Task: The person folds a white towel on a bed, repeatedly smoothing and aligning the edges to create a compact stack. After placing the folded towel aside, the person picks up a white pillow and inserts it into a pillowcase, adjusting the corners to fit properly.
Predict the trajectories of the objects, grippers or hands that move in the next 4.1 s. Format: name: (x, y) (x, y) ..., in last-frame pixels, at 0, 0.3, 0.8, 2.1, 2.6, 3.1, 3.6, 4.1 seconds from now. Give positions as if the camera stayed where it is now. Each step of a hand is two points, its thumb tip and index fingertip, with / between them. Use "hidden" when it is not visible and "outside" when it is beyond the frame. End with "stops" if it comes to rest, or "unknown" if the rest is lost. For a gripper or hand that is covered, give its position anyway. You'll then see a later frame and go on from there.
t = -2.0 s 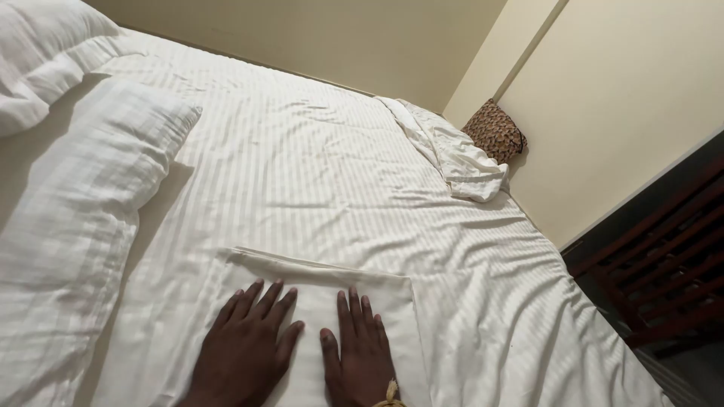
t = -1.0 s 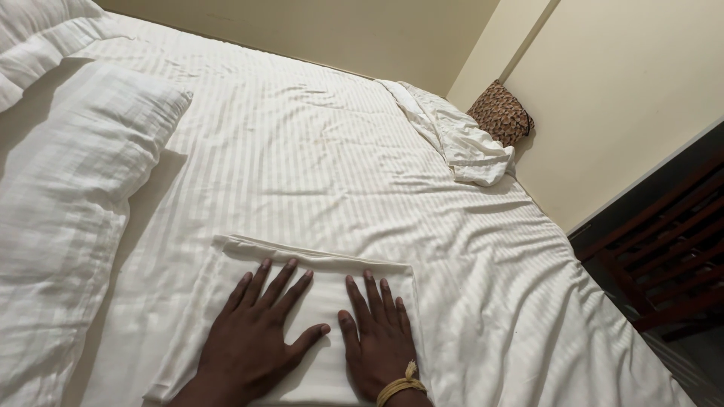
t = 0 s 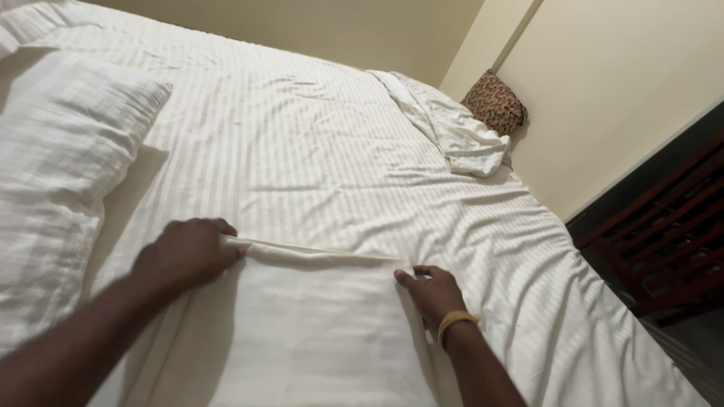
white folded towel: (300, 333) (300, 327) (309, 229) (325, 312) (315, 312) stops
left hand: (246, 254)/(230, 239) (235, 243)/(225, 245) (235, 155)/(230, 147) (192, 371)/(204, 367) (320, 360)/(316, 319) (323, 379)/(272, 295) (314, 350)/(283, 273) (293, 343)/(284, 333)
right hand: (398, 273)/(417, 273) (400, 266)/(406, 275) (428, 181)/(429, 185) (428, 367)/(428, 322) (344, 349)/(355, 296) (346, 348)/(372, 297) (344, 352)/(373, 296) (341, 348)/(369, 290)

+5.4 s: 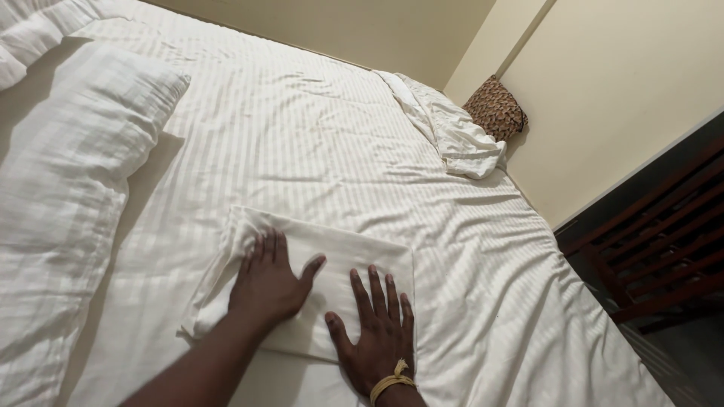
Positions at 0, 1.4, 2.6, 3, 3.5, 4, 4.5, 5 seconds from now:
left hand: (321, 258)/(275, 227) (278, 231)/(241, 192) (280, 227)/(243, 188) (278, 226)/(241, 191) (342, 250)/(324, 218) (315, 234)/(292, 197) (333, 271)/(338, 236) (341, 283)/(324, 239)
right hand: (330, 314)/(356, 265) (334, 274)/(367, 245) (321, 255)/(354, 225) (340, 262)/(373, 231) (347, 271)/(377, 238) stops

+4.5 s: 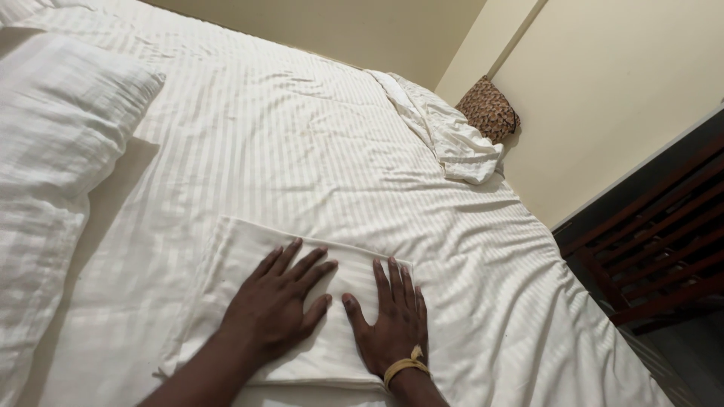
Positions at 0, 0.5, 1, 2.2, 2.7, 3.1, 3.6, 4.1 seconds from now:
left hand: (329, 300)/(333, 258) (339, 313)/(318, 262) (310, 310)/(282, 246) (296, 318)/(269, 248) stops
right hand: (345, 298)/(377, 257) (344, 299)/(378, 257) (345, 298)/(378, 261) (313, 321)/(351, 270) (327, 325)/(367, 276) (350, 332)/(394, 288) (323, 338)/(346, 289) (334, 339)/(366, 289)

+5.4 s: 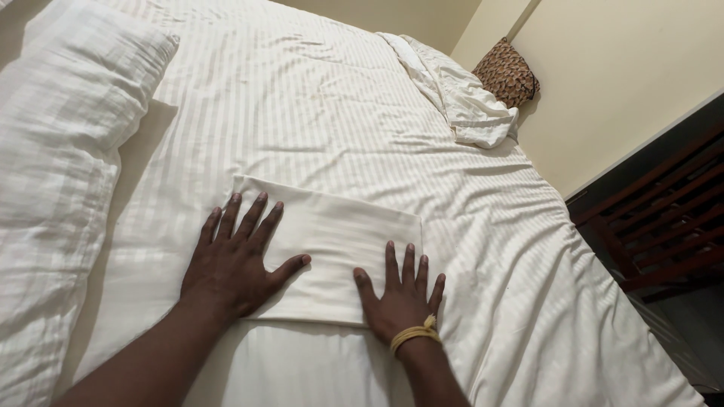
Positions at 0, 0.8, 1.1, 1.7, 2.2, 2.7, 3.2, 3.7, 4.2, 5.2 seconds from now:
left hand: (307, 260)/(278, 198) (307, 257)/(278, 195) (307, 256)/(279, 193) (317, 250)/(286, 197) (328, 237)/(308, 190) (302, 228)/(284, 178) (329, 258)/(304, 203) (324, 265)/(299, 210) (324, 273)/(300, 211) (327, 273)/(304, 212)
right hand: (355, 275)/(389, 243) (337, 269)/(365, 232) (368, 249)/(396, 220) (359, 262)/(378, 225) (362, 261)/(380, 226) (357, 262)/(377, 223) (347, 263)/(360, 223) (328, 266)/(329, 229) (342, 280)/(360, 240) (333, 262)/(351, 224)

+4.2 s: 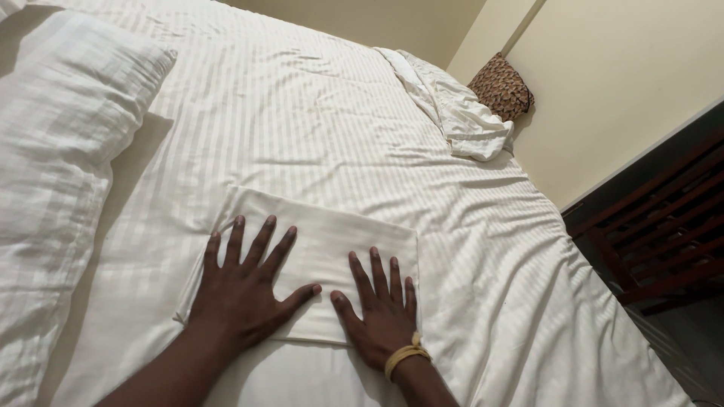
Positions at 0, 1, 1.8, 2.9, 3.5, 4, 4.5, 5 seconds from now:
left hand: (316, 289)/(291, 225) (319, 290)/(295, 227) (317, 289)/(291, 226) (319, 291)/(291, 226) (314, 289)/(288, 225) (366, 285)/(337, 231) (337, 261)/(319, 209) (323, 251)/(299, 197)
right hand: (336, 297)/(354, 254) (326, 278)/(345, 238) (344, 263)/(365, 232) (359, 268)/(384, 237) (370, 281)/(397, 246) (373, 298)/(396, 262) (374, 295)/(397, 255) (378, 299)/(400, 263)

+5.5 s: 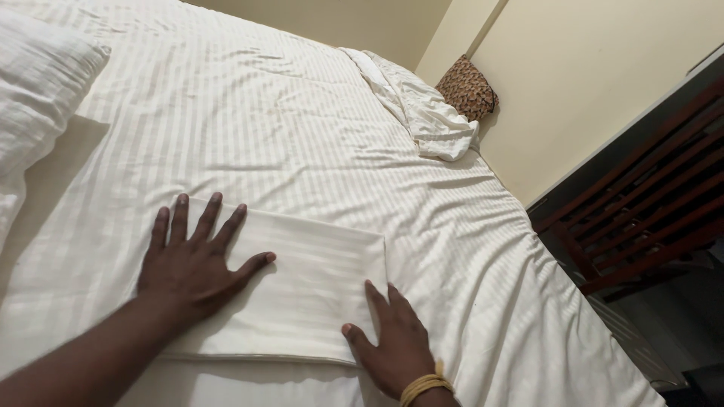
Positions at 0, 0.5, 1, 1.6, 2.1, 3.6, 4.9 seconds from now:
white folded towel: (277, 284) (274, 287) (321, 306) (318, 305) (328, 301) (279, 307) (261, 293)
left hand: (271, 260)/(241, 201) (290, 292)/(258, 227) (395, 303)/(357, 240) (395, 250)/(380, 248) (384, 210)/(382, 224) (241, 253)/(188, 230) (235, 311)/(194, 212)
right hand: (347, 328)/(373, 281) (373, 340)/(381, 291) (429, 353)/(417, 304) (393, 351)/(385, 273) (334, 376)/(368, 329) (344, 393)/(331, 374) (318, 405)/(289, 365)

